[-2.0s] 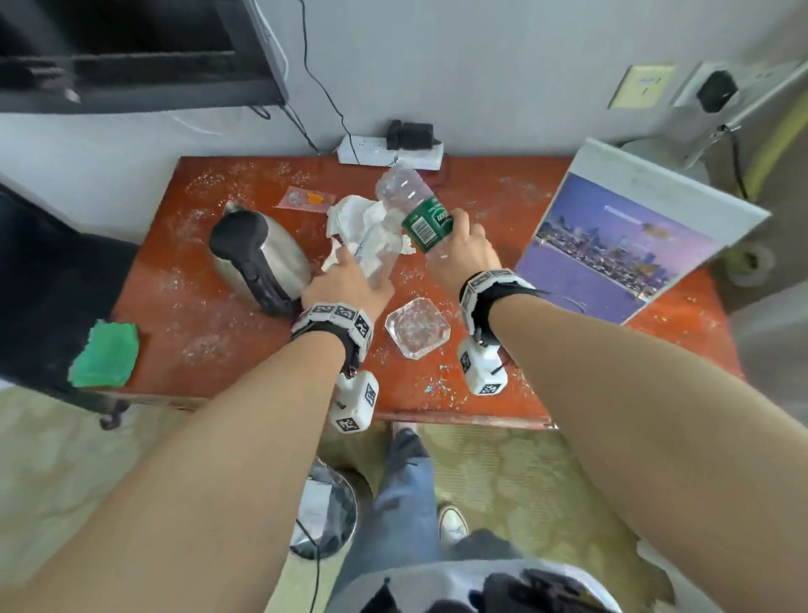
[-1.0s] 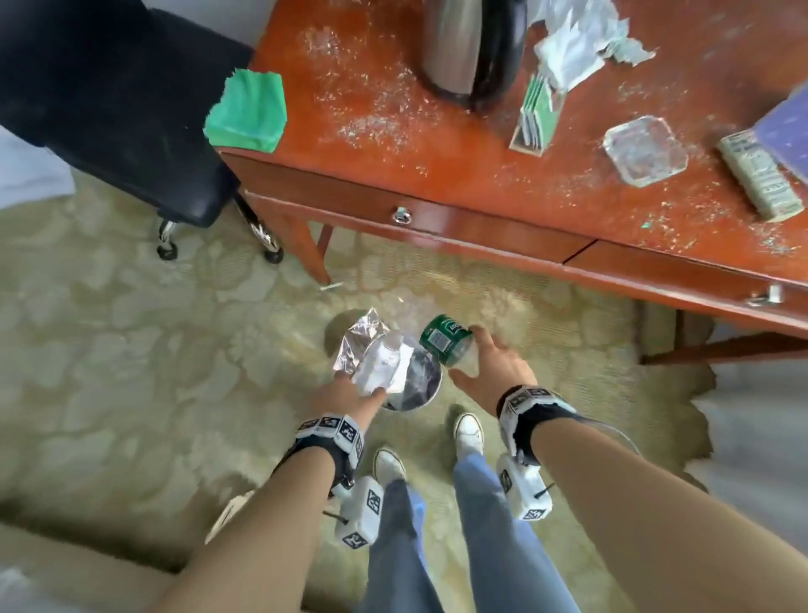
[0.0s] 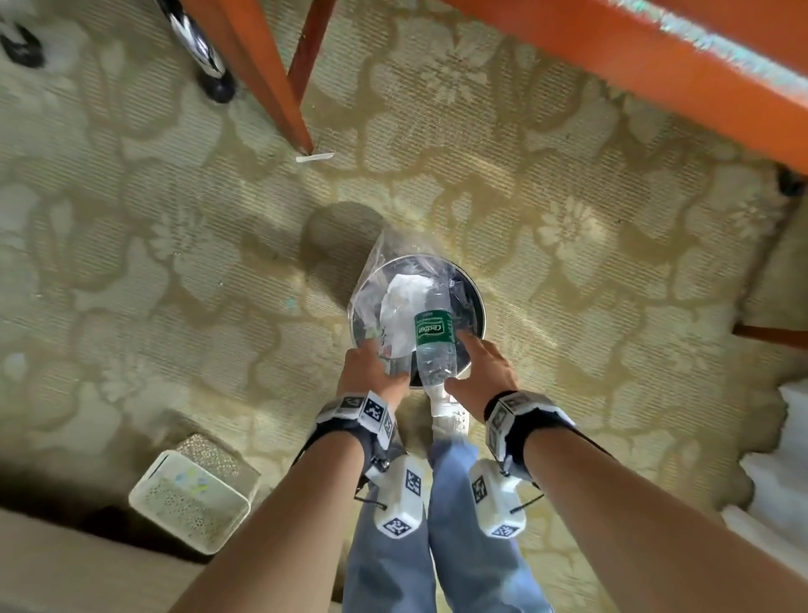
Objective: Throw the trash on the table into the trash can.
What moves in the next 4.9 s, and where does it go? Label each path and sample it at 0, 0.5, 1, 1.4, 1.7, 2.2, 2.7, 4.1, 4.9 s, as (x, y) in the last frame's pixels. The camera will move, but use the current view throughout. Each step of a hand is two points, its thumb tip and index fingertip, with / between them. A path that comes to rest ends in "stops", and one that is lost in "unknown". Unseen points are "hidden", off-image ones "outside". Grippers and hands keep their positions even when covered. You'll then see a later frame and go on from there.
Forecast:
left hand: (404, 376)/(379, 346) (423, 361)/(404, 355) unknown
right hand: (450, 383)/(458, 326) (555, 352)/(546, 328) unknown

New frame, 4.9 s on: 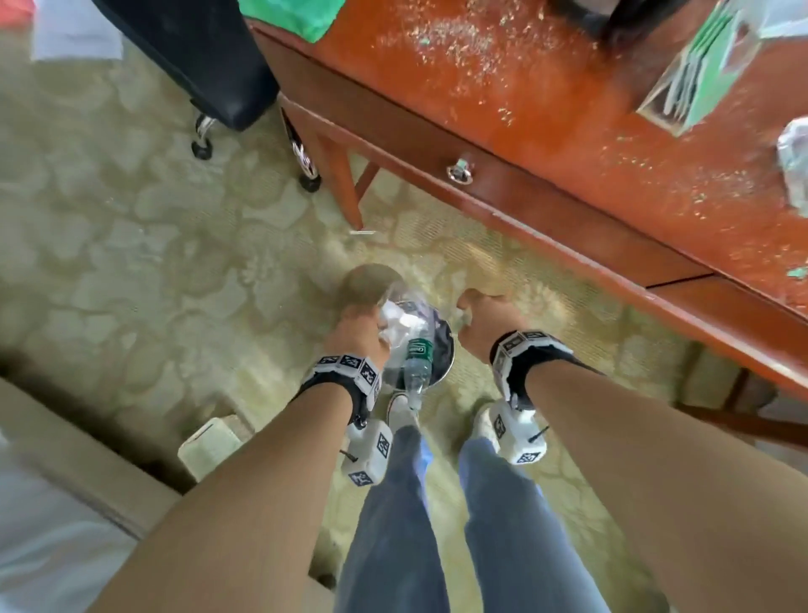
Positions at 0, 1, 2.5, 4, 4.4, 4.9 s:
crumpled white tissue: (398, 324) (397, 329) hidden (491, 433) hidden hidden
large white tissue: hidden hidden outside hidden (482, 282) (422, 352)
folded white tissue: (783, 15) hidden outside outside (413, 327) (394, 349)
left hand: (380, 337)/(383, 328) (386, 349)/(383, 339) outside outside (385, 317)/(387, 309) (380, 354)/(378, 355)
right hand: (471, 324)/(464, 302) (448, 342)/(445, 327) outside outside (516, 284)/(511, 278) (443, 354)/(445, 351)

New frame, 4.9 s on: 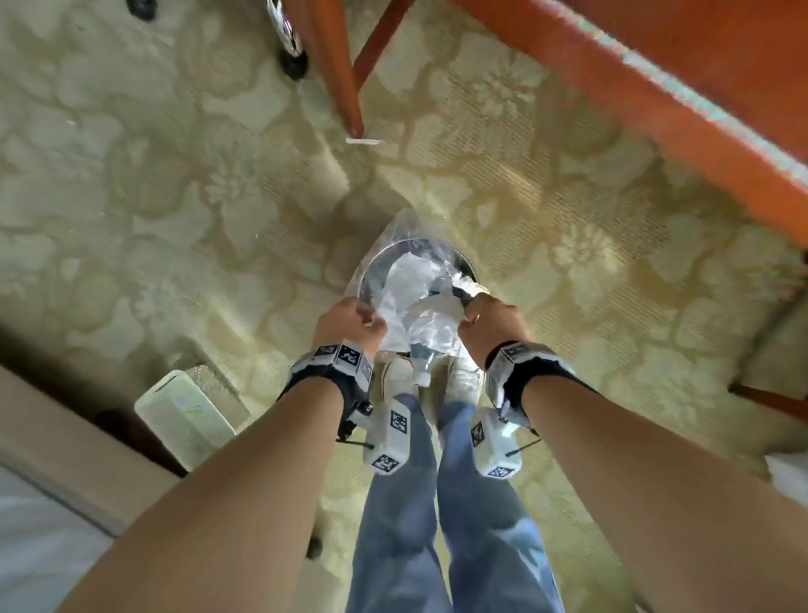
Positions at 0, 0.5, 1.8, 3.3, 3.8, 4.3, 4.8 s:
large white tissue: (438, 319) (452, 288) (467, 292) stops
folded white tissue: (396, 310) (410, 299) hidden hidden hidden hidden hidden
left hand: (376, 317)/(373, 317) (389, 307)/(374, 294) unknown
right hand: (467, 321)/(470, 315) (475, 302)/(480, 299) unknown

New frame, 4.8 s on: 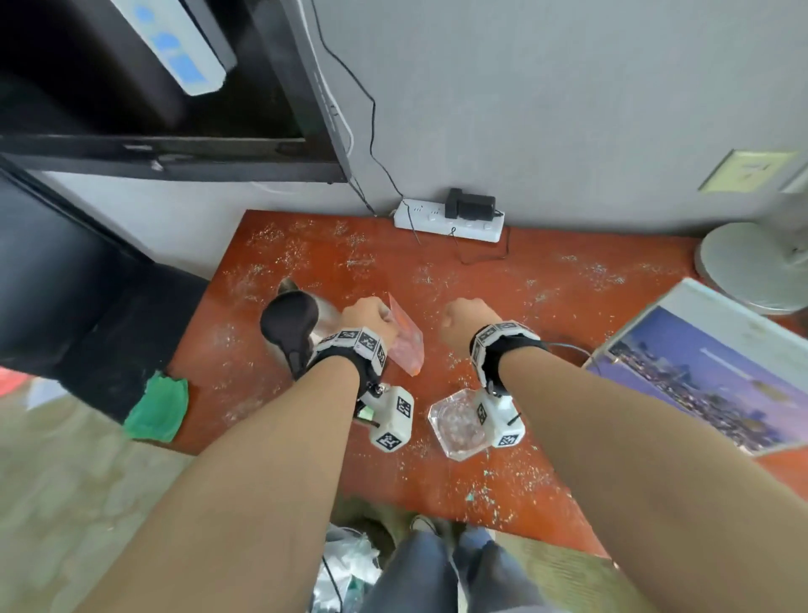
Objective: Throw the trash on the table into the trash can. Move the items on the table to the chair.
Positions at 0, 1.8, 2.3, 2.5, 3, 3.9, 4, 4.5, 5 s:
pink plastic packet: (404, 336) (340, 556) stops
purple desk calendar: (707, 373) (707, 373) (707, 373) (707, 373) (707, 373) (660, 371) (662, 372) (672, 348) (727, 337)
gray remote control: (569, 436) (569, 436) (569, 436) (569, 436) (569, 436) (574, 451) (574, 452) (576, 436) (569, 430)
left hand: (386, 322)/(394, 321) (311, 599)/(309, 600) (293, 588)/(295, 586) (310, 550)/(319, 539) (487, 500)/(493, 525) (550, 440)/(584, 427) (549, 440)/(585, 428) (552, 425)/(586, 416) (538, 431)/(574, 404)
right hand: (453, 327)/(448, 331) (372, 600)/(369, 597) (360, 585)/(359, 582) (396, 575)/(400, 572) outside/(731, 609) (697, 449)/(726, 470) (692, 448)/(731, 477) (701, 433)/(723, 456) (753, 460)/(803, 496)

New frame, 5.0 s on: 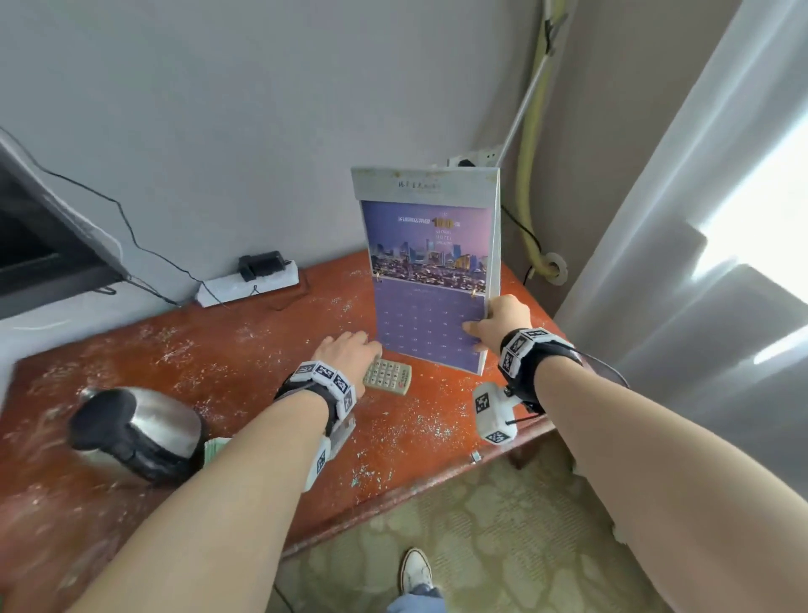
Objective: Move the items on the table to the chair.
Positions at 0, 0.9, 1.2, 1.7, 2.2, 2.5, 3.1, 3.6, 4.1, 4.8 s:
purple desk calendar: (429, 268) outside outside outside outside outside outside outside outside outside
gray remote control: (381, 374) outside outside outside outside outside outside outside outside outside
left hand: (361, 386)/(376, 355) outside outside outside outside outside outside outside outside outside
right hand: (465, 324)/(485, 325) outside outside outside outside outside outside outside outside outside

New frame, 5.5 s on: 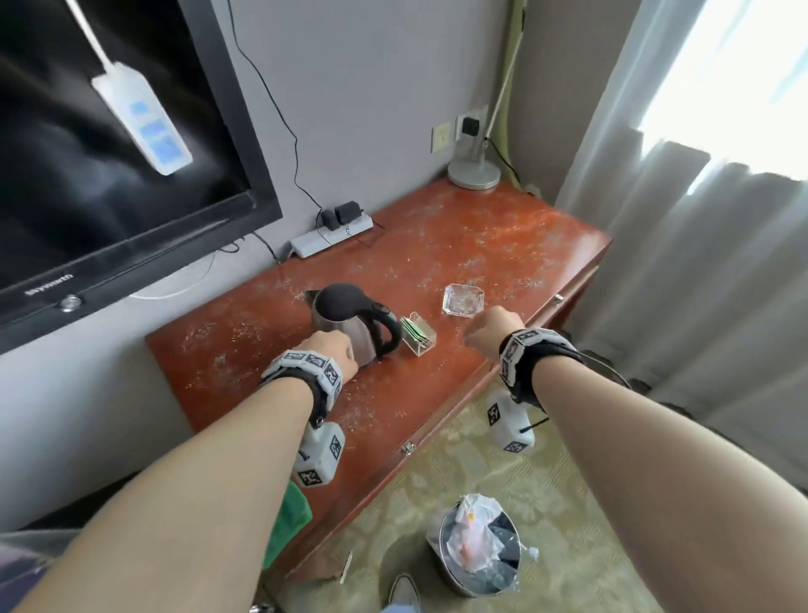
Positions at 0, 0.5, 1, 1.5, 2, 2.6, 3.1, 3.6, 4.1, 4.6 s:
steel electric kettle: (352, 324) (339, 301) (337, 301) (315, 308) (217, 475) outside outside outside outside outside
left hand: (347, 362)/(347, 370) (312, 341)/(297, 308) (309, 329)/(310, 302) (279, 334)/(283, 293) (187, 483)/(180, 415) outside outside outside outside outside
right hand: (470, 340)/(468, 342) (387, 327)/(388, 317) (385, 325)/(385, 322) (369, 321)/(376, 317) (314, 430)/(315, 421) outside outside outside/(100, 599) (105, 611)/(116, 595) (125, 604)/(132, 588)

